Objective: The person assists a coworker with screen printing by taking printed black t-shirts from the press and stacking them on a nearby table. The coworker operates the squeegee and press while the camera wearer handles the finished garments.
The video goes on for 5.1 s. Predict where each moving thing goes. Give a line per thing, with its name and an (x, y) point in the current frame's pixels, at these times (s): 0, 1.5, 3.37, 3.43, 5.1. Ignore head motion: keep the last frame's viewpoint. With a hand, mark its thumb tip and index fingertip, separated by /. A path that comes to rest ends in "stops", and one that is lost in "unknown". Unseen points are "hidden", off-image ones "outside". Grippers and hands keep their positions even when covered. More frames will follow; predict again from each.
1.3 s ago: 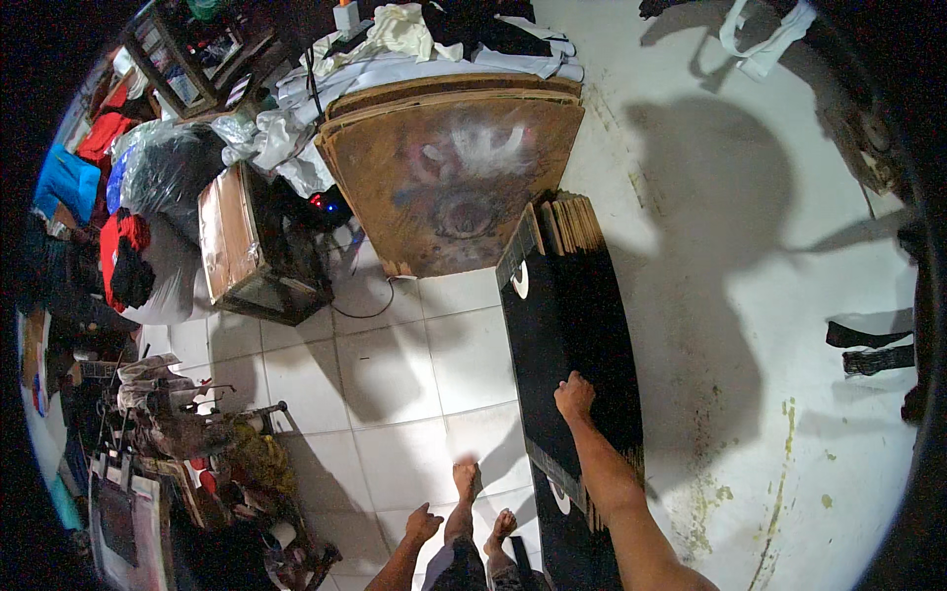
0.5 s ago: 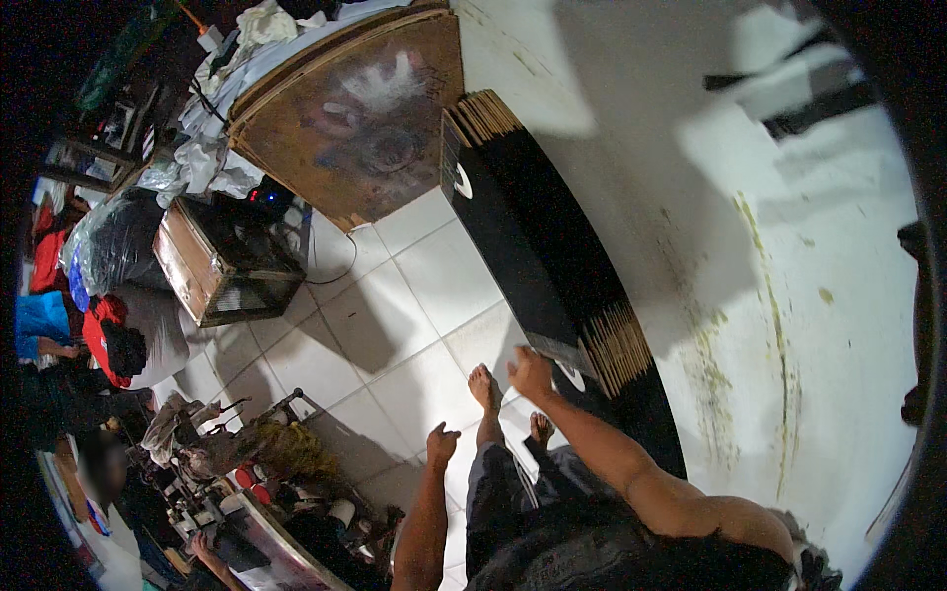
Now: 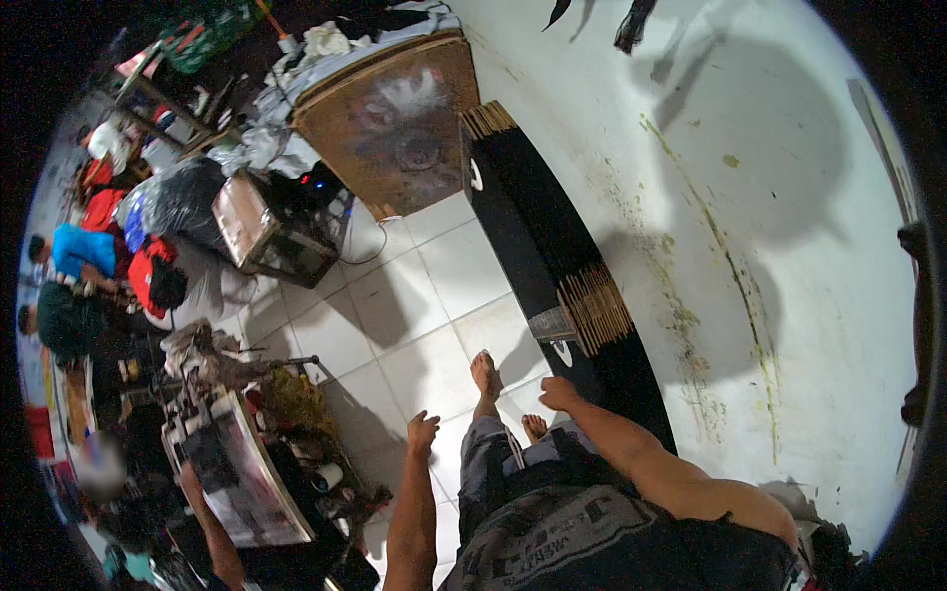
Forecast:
board with black printed t-shirt: hidden (287, 537) (253, 534) (257, 533) (505, 408)
left hand: (437, 419)/(426, 411) (483, 526)/(485, 528) outside outside (519, 430)/(516, 425)
right hand: (542, 399)/(546, 391) (525, 437)/(527, 435) (275, 535)/(272, 529) (284, 534)/(281, 527) (540, 471)/(543, 464)

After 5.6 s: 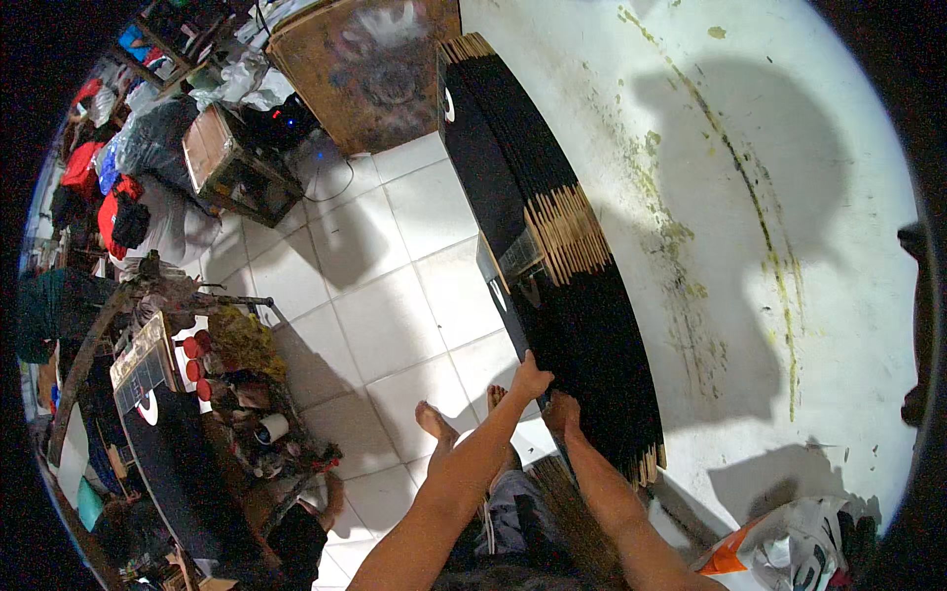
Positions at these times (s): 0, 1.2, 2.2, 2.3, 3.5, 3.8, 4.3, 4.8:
board with black printed t-shirt: (527, 362) (548, 358) (553, 365) (552, 366) (540, 345) stops
left hand: (548, 374)/(531, 351) (486, 437)/(476, 423) (452, 457)/(444, 445) (448, 455)/(438, 444) (375, 471)/(375, 468) (414, 402)/(407, 394) (410, 419)/(406, 421) (398, 426)/(409, 429)
right hand: (547, 406)/(553, 400) (572, 391)/(581, 381) (583, 385)/(593, 376) (584, 383)/(595, 373) (522, 367)/(528, 361) (510, 283)/(515, 282) (460, 302)/(466, 303) (445, 298)/(446, 298)

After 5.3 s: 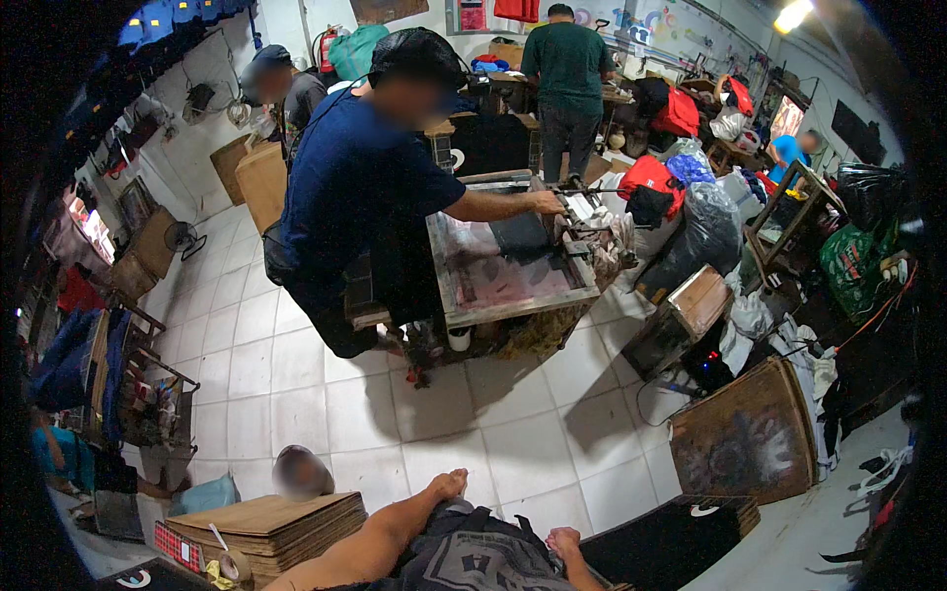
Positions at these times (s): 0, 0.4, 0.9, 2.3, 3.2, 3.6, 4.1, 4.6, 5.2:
board with black printed t-shirt: (414, 273) (414, 273) (414, 273) (449, 266) (662, 480) (678, 495) (618, 534) (656, 535) (655, 534)
left hand: (463, 478)/(460, 476) (455, 493)/(449, 490) (380, 392)/(381, 385) (368, 348)/(382, 329) (523, 514)/(523, 525) (689, 497)/(679, 484) (658, 534)/(657, 525) (671, 540)/(672, 529) (580, 501)/(583, 492)
right hand: (552, 532)/(551, 533) (554, 538)/(553, 538) (528, 514)/(528, 515) (540, 353)/(546, 348) (704, 510)/(708, 511) (692, 507)/(692, 509) (601, 549)/(604, 556) (671, 548)/(675, 554) (665, 546)/(668, 550)

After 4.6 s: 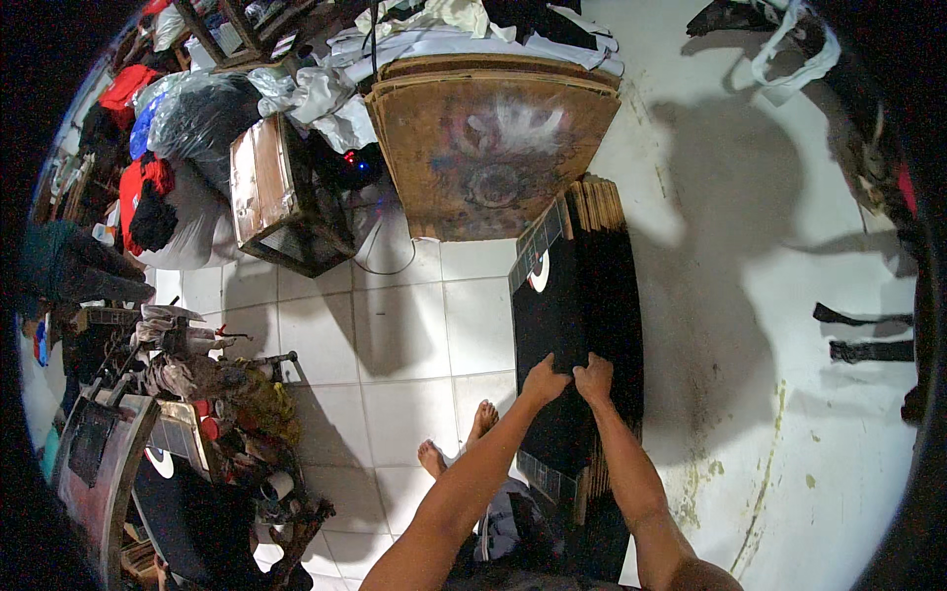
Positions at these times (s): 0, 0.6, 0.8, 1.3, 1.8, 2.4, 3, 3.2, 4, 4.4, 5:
board with black printed t-shirt: (550, 358) (549, 338) stops
left hand: (566, 379)/(552, 355) (468, 436)/(458, 422) (463, 446)/(455, 435) (446, 449)/(437, 435) (412, 456)/(411, 447) (385, 457)/(380, 445) (361, 438)/(359, 426) (360, 472)/(361, 467) (405, 540)/(405, 533) outside (409, 589)/(405, 585)
right hand: (577, 369)/(590, 356) (572, 354)/(579, 350) (572, 355)/(580, 349) (582, 418)/(599, 406) (560, 466)/(575, 450) (559, 468)/(577, 450) (562, 468)/(578, 449) (557, 470)/(570, 452) (542, 521)/(547, 508) (535, 531)/(541, 524) (445, 520)/(444, 508)

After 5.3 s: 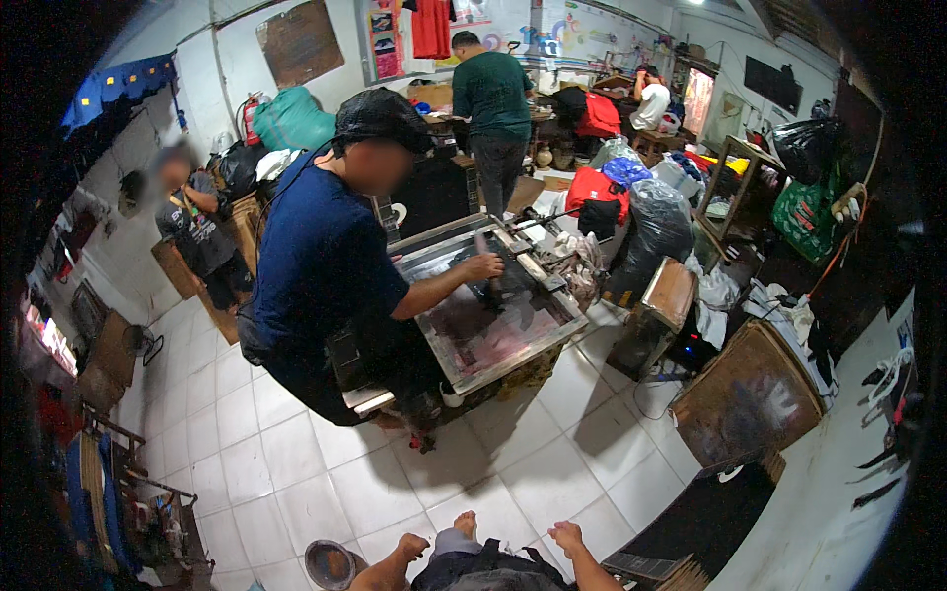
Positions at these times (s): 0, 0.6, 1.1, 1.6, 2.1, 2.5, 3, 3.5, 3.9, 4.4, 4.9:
board with black printed t-shirt: (407, 352) (407, 352) (407, 352) (407, 352) (407, 352) (407, 352) (407, 352) (407, 352) (407, 352) (432, 303) (423, 288)
left hand: (427, 544)/(427, 549) (456, 546)/(453, 545) (451, 558)/(444, 559) (449, 555)/(447, 554) (455, 550)/(449, 553) (446, 555)/(443, 552) (443, 550)/(441, 550) (441, 525)/(437, 518) (419, 373)/(412, 354) (354, 393)/(348, 392) (339, 374)/(341, 375)
right hand: (550, 533)/(555, 525) (568, 576)/(573, 582) (582, 568)/(582, 570) (569, 567)/(571, 572) (573, 563)/(574, 565) (572, 559)/(571, 562) (564, 552)/(566, 554) (564, 555)/(564, 554) (558, 546)/(561, 544) (463, 428)/(467, 423) (462, 340)/(462, 337)

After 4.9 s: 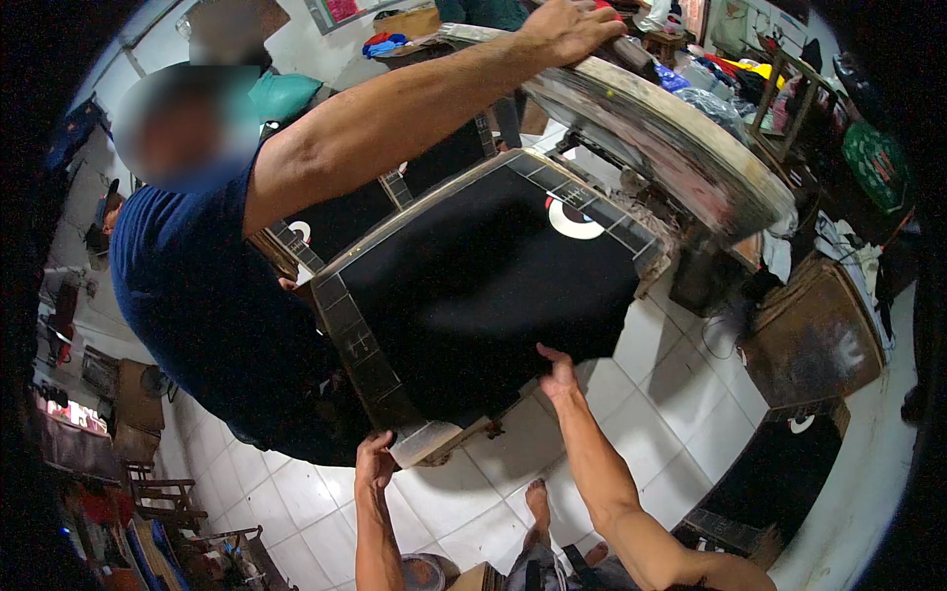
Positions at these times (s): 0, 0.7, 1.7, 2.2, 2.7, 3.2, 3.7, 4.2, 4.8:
board with black printed t-shirt: (481, 295) (779, 564) (708, 566) outside outside outside outside (661, 590) (661, 590)
left hand: (385, 432)/(388, 429) outside/(620, 582) (699, 572)/(698, 548) outside/(680, 581) (581, 571)/(584, 553) (591, 565)/(596, 548) (581, 568)/(582, 552) (587, 544)/(592, 532) (560, 524)/(555, 513)
right hand: (543, 347)/(539, 339) (805, 536)/(798, 526) (678, 589)/(681, 588) outside outside outside outside outside outside

